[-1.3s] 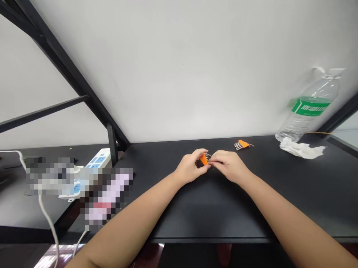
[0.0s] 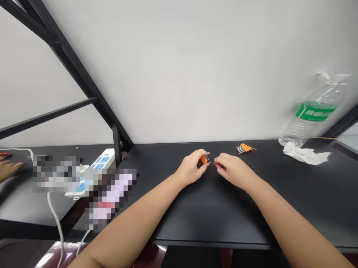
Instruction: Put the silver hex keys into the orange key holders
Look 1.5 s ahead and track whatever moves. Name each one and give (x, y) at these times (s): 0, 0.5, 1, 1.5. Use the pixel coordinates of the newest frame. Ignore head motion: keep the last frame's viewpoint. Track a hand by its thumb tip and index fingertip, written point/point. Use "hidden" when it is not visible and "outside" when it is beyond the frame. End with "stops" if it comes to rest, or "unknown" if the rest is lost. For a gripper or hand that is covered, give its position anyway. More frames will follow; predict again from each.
left hand: (207, 163)/(209, 153) (208, 165)/(210, 154) (212, 169)/(212, 156) (205, 160)/(202, 147)
right hand: (219, 164)/(218, 168) (219, 165)/(218, 170) (216, 159)/(216, 162) (212, 163)/(206, 155)

